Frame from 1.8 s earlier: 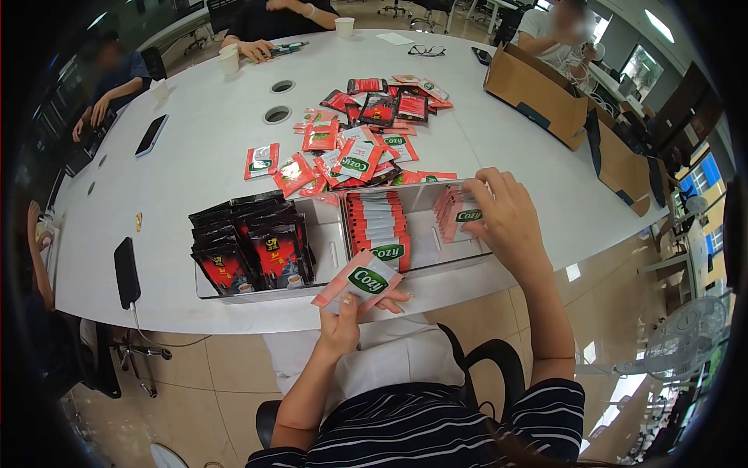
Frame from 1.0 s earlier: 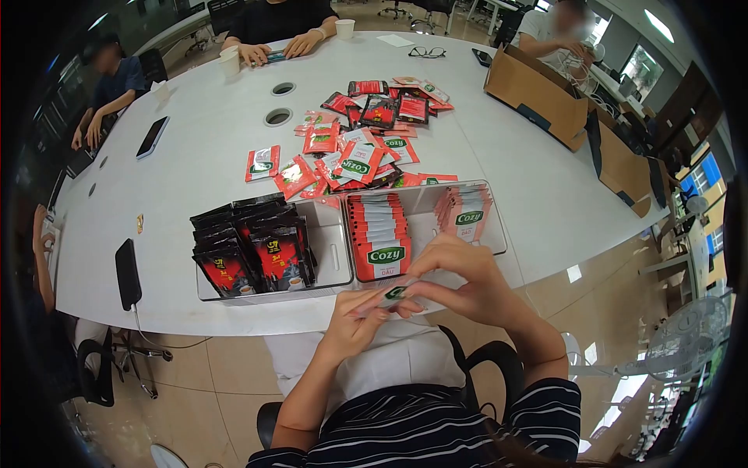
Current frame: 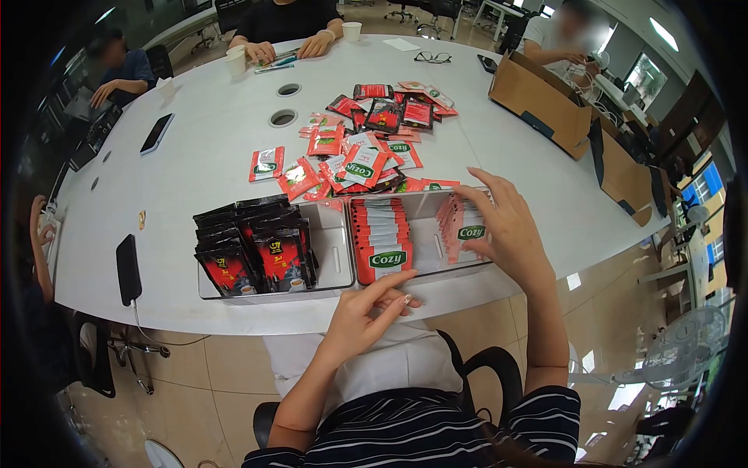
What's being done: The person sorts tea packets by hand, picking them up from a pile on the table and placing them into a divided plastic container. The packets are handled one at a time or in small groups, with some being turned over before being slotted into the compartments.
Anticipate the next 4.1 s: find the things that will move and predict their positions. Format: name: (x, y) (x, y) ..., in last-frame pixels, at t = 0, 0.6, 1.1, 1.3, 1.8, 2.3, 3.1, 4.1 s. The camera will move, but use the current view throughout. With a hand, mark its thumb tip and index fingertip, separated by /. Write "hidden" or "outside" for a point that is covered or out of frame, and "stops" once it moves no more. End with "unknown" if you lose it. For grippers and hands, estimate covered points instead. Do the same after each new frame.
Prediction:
red tea packet with leaf picture: (298, 179) (298, 179) (298, 179) (297, 179) (296, 178) (251, 169) (313, 139) (358, 171)
red and white Cozy tea packet: (267, 164) (267, 164) (267, 164) (268, 164) (270, 163) (272, 163) (324, 141) (364, 173)
red tea packet with leaf picture: (326, 140) (326, 140) (326, 140) (326, 140) (326, 140) (326, 140) (338, 138) (368, 167)
left hand: (402, 300)/(412, 272) (403, 301)/(411, 272) (366, 266)/(383, 241) (322, 163)/(330, 144) (300, 192)/(303, 162) (256, 177)/(258, 154) (320, 145)/(321, 125) (366, 170)/(354, 153)
right hand: (472, 242)/(463, 190) (481, 234)/(486, 185) (553, 225)/(530, 218) (552, 225)/(528, 221) (543, 224)/(522, 221) (540, 222)/(521, 219) (530, 222)/(519, 220) (524, 222)/(514, 221)

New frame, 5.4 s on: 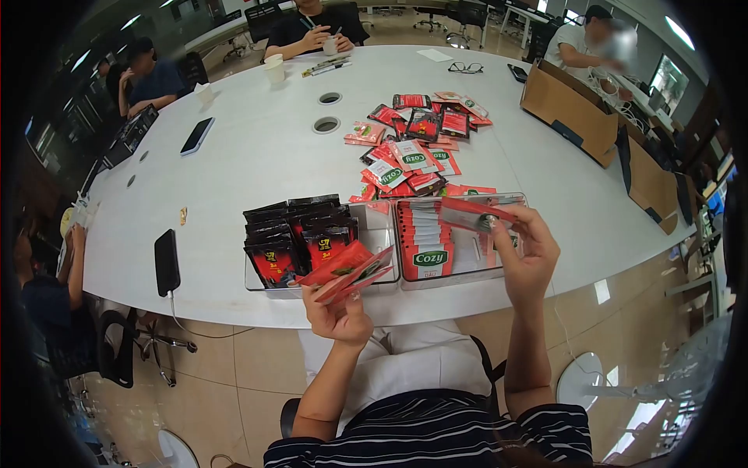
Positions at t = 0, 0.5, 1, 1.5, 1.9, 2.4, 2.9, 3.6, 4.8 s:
red tea packet with leaf picture: (339, 269) (341, 263) (341, 256) (349, 253) (355, 258) (360, 260) (361, 260) (385, 286) (376, 281)
red and white Cozy tea packet: (360, 277) (367, 268) (369, 261) (378, 257) (394, 243) (425, 253) (424, 252) (416, 254) hidden
red tea packet with leaf picture: (356, 284) (367, 281) (365, 277) (370, 274) (378, 274) (385, 273) (385, 273) (399, 286) (404, 274)
red and white Cozy tea packet: (473, 214) (426, 252) (423, 254) (417, 256) (417, 256) hidden hidden hidden hidden
left hand: (352, 289)/(331, 276) (346, 290)/(338, 273) (349, 283)/(340, 267) (361, 279)/(347, 266) (375, 279)/(357, 267) (370, 277)/(356, 269) (374, 281)/(357, 270) (405, 298)/(358, 272) (388, 288)/(376, 274)
right hand: (494, 224)/(498, 210) (425, 267)/(415, 234) (429, 268)/(411, 187) (416, 255)/(405, 193) (431, 227)/(433, 214) (428, 264)/(416, 232) (430, 269)/(414, 189) (416, 285)/(413, 271) (415, 286)/(412, 247)

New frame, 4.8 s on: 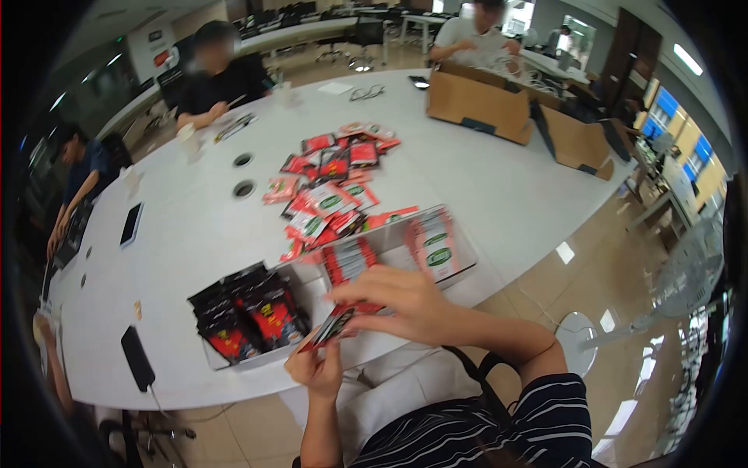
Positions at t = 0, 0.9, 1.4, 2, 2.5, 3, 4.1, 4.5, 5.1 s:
red tea packet with leaf picture: (323, 331) (295, 327) (300, 326) (324, 322) (360, 288) (362, 293) (368, 300) stops
red tea packet with leaf picture: (342, 319) (360, 296) (361, 297) (351, 307) hidden hidden hidden hidden hidden
left hand: (336, 334)/(321, 325) (289, 336)/(279, 321) (295, 335)/(285, 322) (321, 327)/(315, 319) (335, 323)/(330, 313) (350, 324)/(348, 310) outside outside (298, 245)/(308, 221)
right hand: (352, 330)/(335, 298) (369, 300)/(360, 281) (368, 303)/(326, 240) (357, 316)/(322, 275) (379, 278)/(374, 265) (371, 298)/(341, 252) (420, 263)/(411, 211) (480, 228)/(466, 213) (497, 217)/(470, 212)

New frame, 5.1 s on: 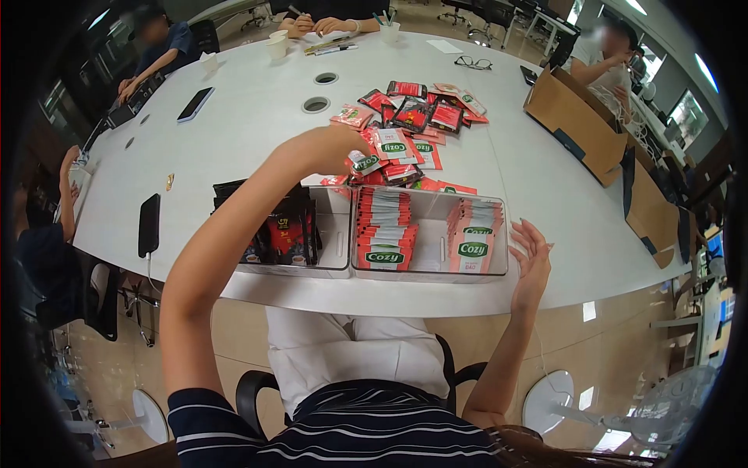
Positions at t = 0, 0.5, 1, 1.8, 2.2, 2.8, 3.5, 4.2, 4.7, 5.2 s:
bunch of red Cozy tea packets: (362, 160) (359, 151) (359, 138) (344, 117) (429, 149) (448, 153) (476, 193) (454, 139) (367, 234) (339, 243)
red and white Cozy tea packet: hidden hidden (457, 193) (457, 193) (457, 193) (457, 193) (477, 197) (449, 143) (389, 233) (463, 231)
left hand: (343, 175)/(363, 156) (346, 169)/(364, 146) (341, 150)/(344, 139) (325, 125)/(333, 119) (411, 178)/(440, 173) (437, 167)/(444, 155) (457, 213)/(474, 175) (452, 156)/(463, 125) (358, 233)/(375, 219) (333, 248)/(331, 207)
right hand: (548, 241)/(525, 222) (544, 239)/(521, 223) (534, 236)/(518, 223) (519, 237)/(513, 223) (513, 238)/(511, 224) (508, 244)/(510, 228) (508, 241)/(509, 226) (523, 241)/(526, 229) (398, 280)/(397, 233) (469, 243)/(475, 226)

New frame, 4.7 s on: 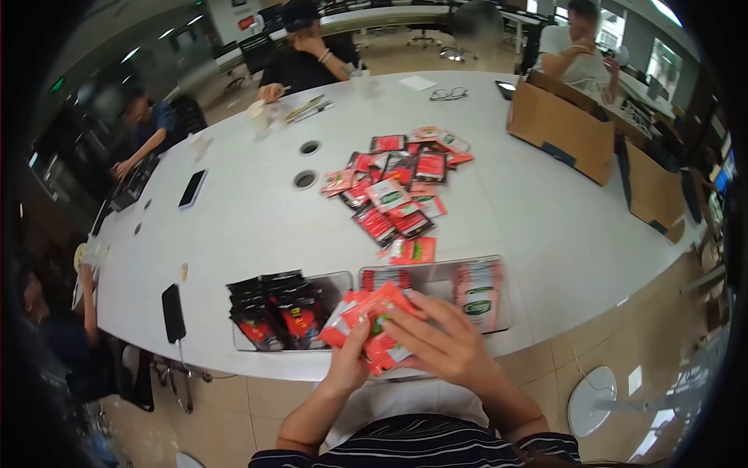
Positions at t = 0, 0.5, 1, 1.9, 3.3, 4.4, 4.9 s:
bunch of red Cozy tea packets: (366, 324) (341, 344) (394, 375) (392, 376) (423, 347) (392, 368) (435, 349)
red and white Cozy tea packet: (388, 314) (457, 296) (432, 281) (434, 275) (434, 275) (434, 275) hidden
red and white Cozy tea packet: hidden hidden hidden hidden (441, 334) (516, 272) (430, 279)
left hand: (359, 321)/(374, 301) (337, 346)/(329, 310) (408, 388)/(410, 356) (406, 387)/(410, 355) (411, 347)/(428, 322) (402, 357)/(401, 341) (421, 354)/(443, 317)
right hand: (399, 359)/(390, 324) (462, 310)/(465, 296) (437, 288)/(441, 278) (433, 322)/(437, 307) (460, 323)/(459, 290) (525, 284)/(539, 257) (445, 287)/(445, 267)

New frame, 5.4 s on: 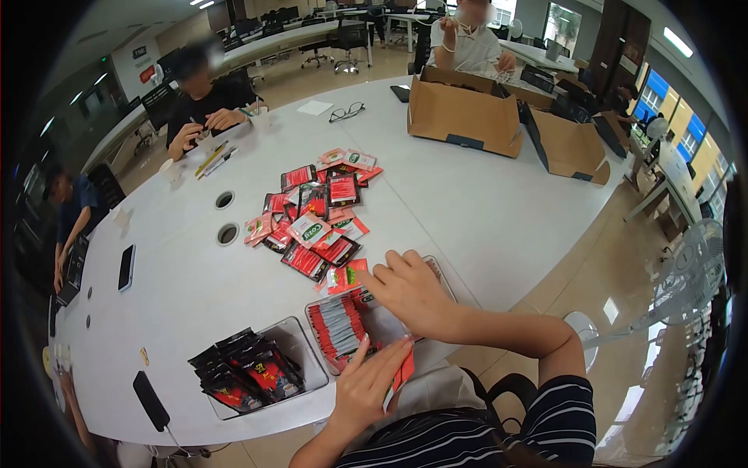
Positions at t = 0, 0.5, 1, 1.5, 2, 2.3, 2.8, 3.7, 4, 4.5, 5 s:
bunch of red Cozy tea packets: (400, 371) (387, 379) (380, 373) (324, 358) (348, 367) (368, 363) (366, 365) (370, 374) (386, 347) (376, 309) (375, 308)
red and white Cozy tea packet: hidden hidden (389, 358) (394, 273) (417, 271) (423, 275) (372, 294) (387, 293) (387, 293) hidden hidden
left hand: (398, 378)/(406, 342) (391, 375)/(384, 362) (396, 369)/(372, 350) (336, 355)/(322, 332) (343, 375)/(314, 369) (364, 365)/(342, 351) (363, 372)/(323, 371) (372, 369)/(361, 367) (372, 365)/(362, 359) (377, 366)/(378, 363) (380, 366)/(382, 364)
right hand: (387, 294)/(372, 276) (394, 320)/(377, 296) (401, 352)/(395, 339) (410, 274)/(402, 243) (429, 281)/(427, 240) (427, 283)/(422, 270) (392, 297)/(382, 284) (393, 375)/(390, 359) (398, 358)/(395, 343) (382, 314)/(375, 298) (379, 303)/(365, 271)

